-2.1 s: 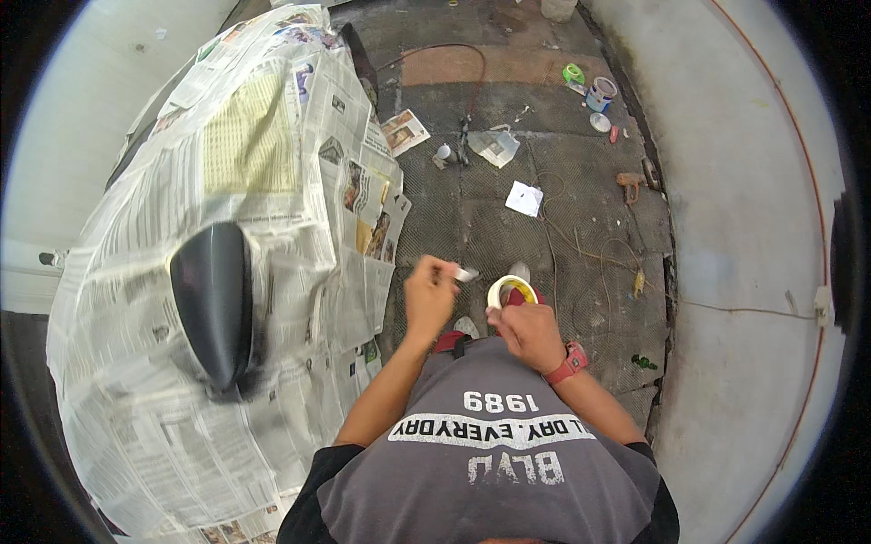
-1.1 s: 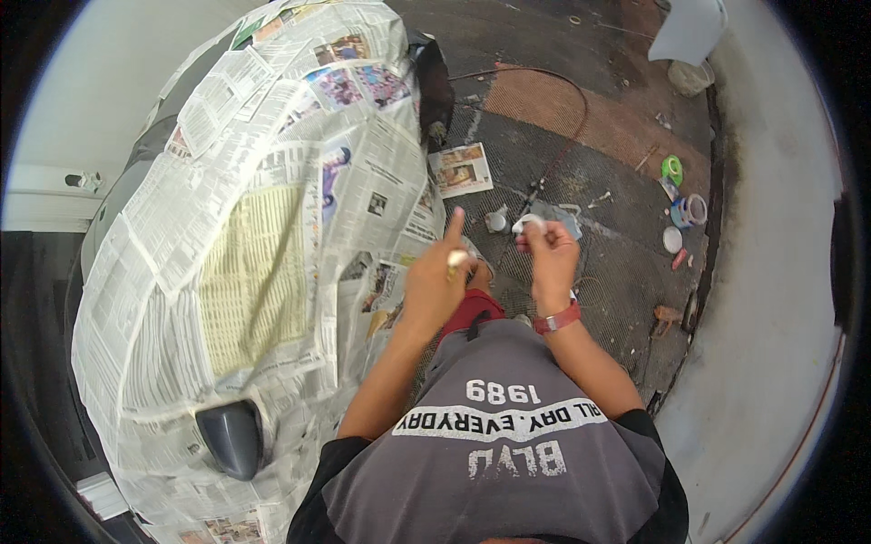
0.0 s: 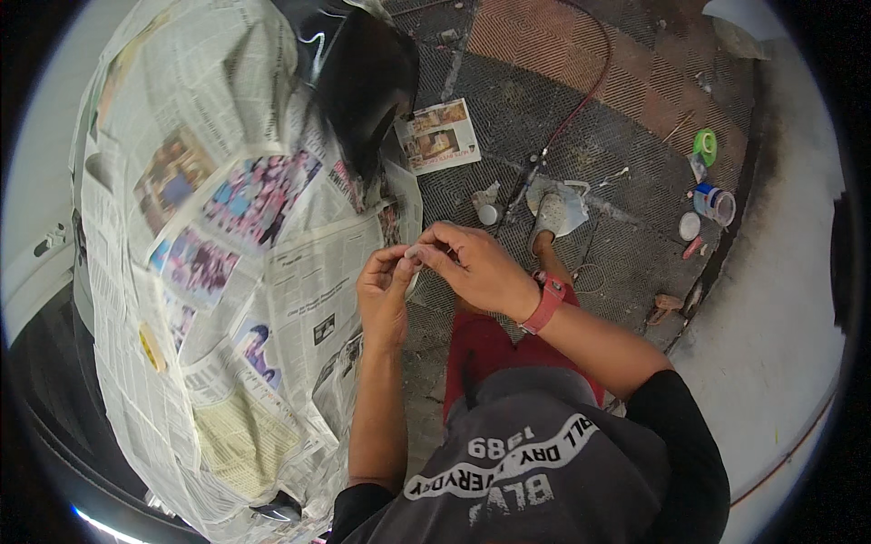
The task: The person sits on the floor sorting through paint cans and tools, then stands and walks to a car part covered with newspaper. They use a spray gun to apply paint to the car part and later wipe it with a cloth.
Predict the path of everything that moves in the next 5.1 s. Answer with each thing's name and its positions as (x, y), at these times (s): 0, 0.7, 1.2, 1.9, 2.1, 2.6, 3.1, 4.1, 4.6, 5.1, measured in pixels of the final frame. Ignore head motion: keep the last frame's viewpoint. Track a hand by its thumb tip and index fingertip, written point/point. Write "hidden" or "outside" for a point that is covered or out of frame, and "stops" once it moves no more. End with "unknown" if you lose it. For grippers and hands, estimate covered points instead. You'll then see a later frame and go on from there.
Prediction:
small piece of white masking tape: (414, 254) (395, 143) (400, 108) (376, 87) (376, 85) (374, 84) (379, 84) (375, 84) (382, 104) (391, 105)
left hand: (404, 258)/(404, 247) (385, 165)/(391, 152) (393, 170)/(392, 157) (490, 342)/(483, 330) stops
right hand: (422, 256)/(424, 249) (404, 148)/(405, 143) (403, 108)/(406, 107) (378, 92)/(382, 88) (377, 88)/(380, 84) (376, 86)/(379, 83) (381, 89)/(385, 83) (377, 87)/(382, 82) (392, 111)/(392, 100) (395, 114)/(394, 96)

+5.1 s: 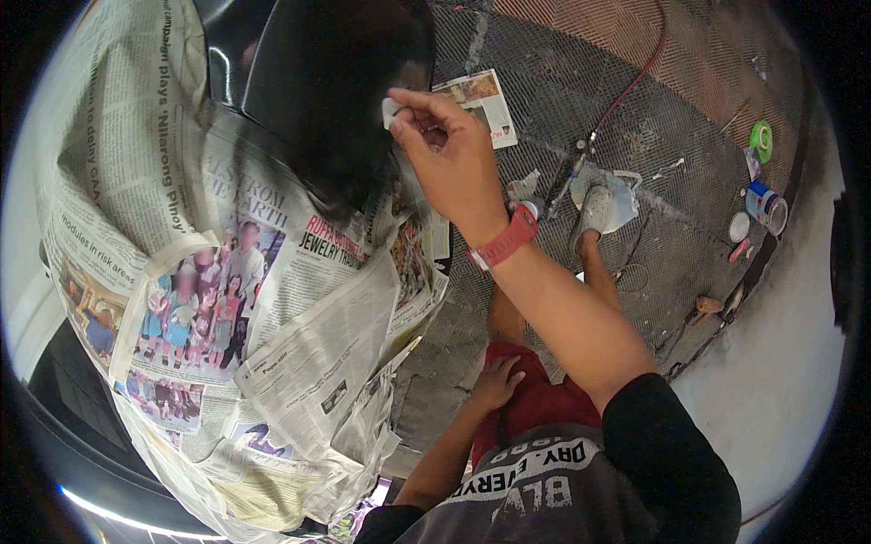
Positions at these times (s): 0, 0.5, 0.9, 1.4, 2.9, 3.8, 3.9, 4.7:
small piece of white masking tape: (391, 113) (372, 89) (372, 85) (362, 85) (360, 83) stops
left hand: (523, 374)/(517, 355) (535, 370)/(525, 350) (532, 364)/(522, 348) stops
right hand: (397, 128)/(394, 97) (390, 90)/(380, 77) (381, 103)/(381, 95) (371, 88)/(369, 84) (367, 86)/(367, 78) stops

